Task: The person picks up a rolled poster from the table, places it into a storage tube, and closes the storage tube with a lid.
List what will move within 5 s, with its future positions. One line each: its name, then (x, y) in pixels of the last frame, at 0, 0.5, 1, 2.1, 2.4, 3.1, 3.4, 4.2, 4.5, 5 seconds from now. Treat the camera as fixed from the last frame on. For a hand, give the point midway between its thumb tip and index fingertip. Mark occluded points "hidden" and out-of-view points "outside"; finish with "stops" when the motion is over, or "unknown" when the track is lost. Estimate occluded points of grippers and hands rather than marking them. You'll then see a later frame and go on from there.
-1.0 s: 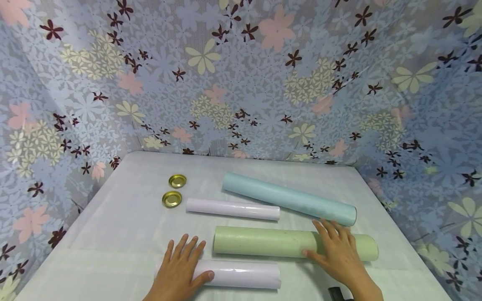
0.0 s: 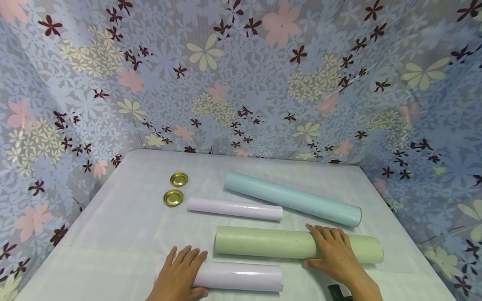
wide rolled white poster: (219, 275) (219, 275) (218, 275) (214, 260) (209, 252) (193, 234) (184, 226) (172, 218) (168, 216) (164, 212)
light green storage tube: (299, 244) (299, 244) (299, 245) (304, 232) (305, 228) (311, 215) (314, 212) (322, 207) (327, 205) (334, 207)
left hand: (214, 271) (213, 271) (213, 271) (208, 256) (204, 249) (190, 234) (182, 227) (171, 219) (168, 217) (163, 214)
right hand: (310, 242) (311, 243) (312, 244) (316, 232) (317, 228) (323, 215) (325, 213) (330, 208) (334, 206) (341, 207)

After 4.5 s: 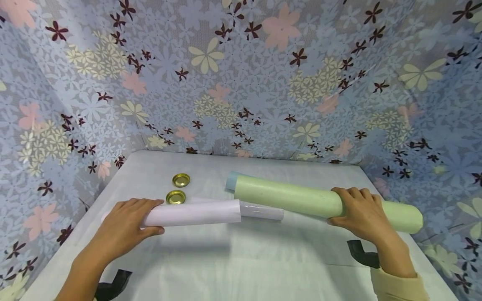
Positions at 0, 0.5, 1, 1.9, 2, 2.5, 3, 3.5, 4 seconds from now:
wide rolled white poster: (172, 215) (167, 211) (164, 206) (164, 199) (164, 199) (167, 197) (173, 197) (182, 197) (187, 197)
light green storage tube: (327, 204) (334, 206) (338, 205) (339, 205) (339, 205) (335, 205) (330, 205) (325, 204) (320, 202)
left hand: (171, 217) (166, 213) (164, 207) unknown
right hand: (334, 205) (341, 206) (345, 206) (346, 205) (346, 206) (342, 206) (337, 206) (333, 204) (329, 203)

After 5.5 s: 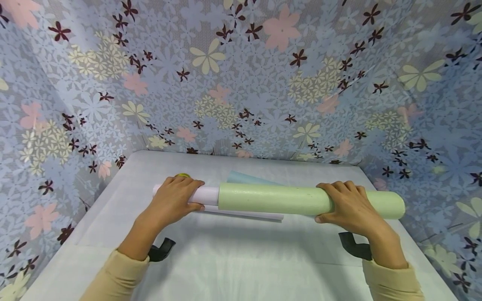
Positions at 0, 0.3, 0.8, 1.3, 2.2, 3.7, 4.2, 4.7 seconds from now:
wide rolled white poster: (209, 196) (210, 196) (208, 195) (208, 195) (202, 196) stops
left hand: (211, 196) (214, 196) (218, 196) (219, 196) (197, 194) (177, 194) (177, 193) (186, 193)

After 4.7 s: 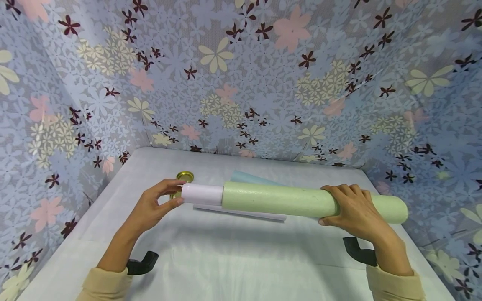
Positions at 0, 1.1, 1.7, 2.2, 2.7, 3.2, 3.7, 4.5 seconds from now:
wide rolled white poster: (205, 195) (215, 190) hidden hidden hidden hidden hidden hidden
left hand: (191, 191) (220, 188) (228, 189) (229, 191) (220, 187) (200, 183) (189, 180) (189, 187)

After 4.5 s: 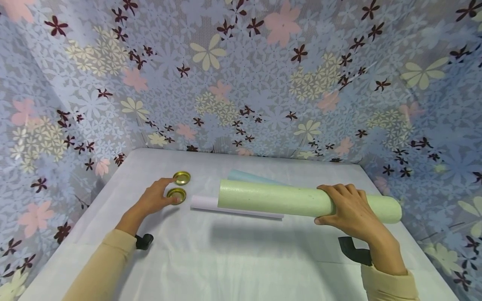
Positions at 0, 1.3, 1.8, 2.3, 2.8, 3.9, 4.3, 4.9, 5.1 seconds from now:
left hand: (185, 188) (188, 193) (187, 193) (185, 191) (183, 186) (189, 187) (192, 188) (196, 192) (198, 194)

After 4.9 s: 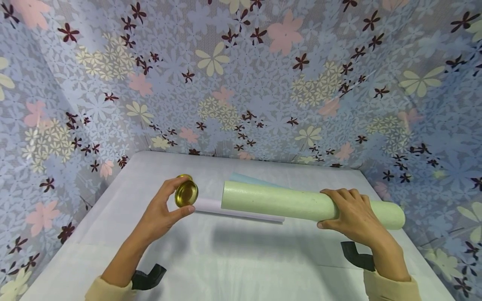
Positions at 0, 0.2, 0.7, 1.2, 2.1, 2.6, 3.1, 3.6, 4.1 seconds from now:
round gold metal lid: (186, 194) (189, 196) (197, 198) (205, 198) (215, 197) stops
left hand: (200, 193) (202, 195) (207, 196) (214, 196) (224, 196) stops

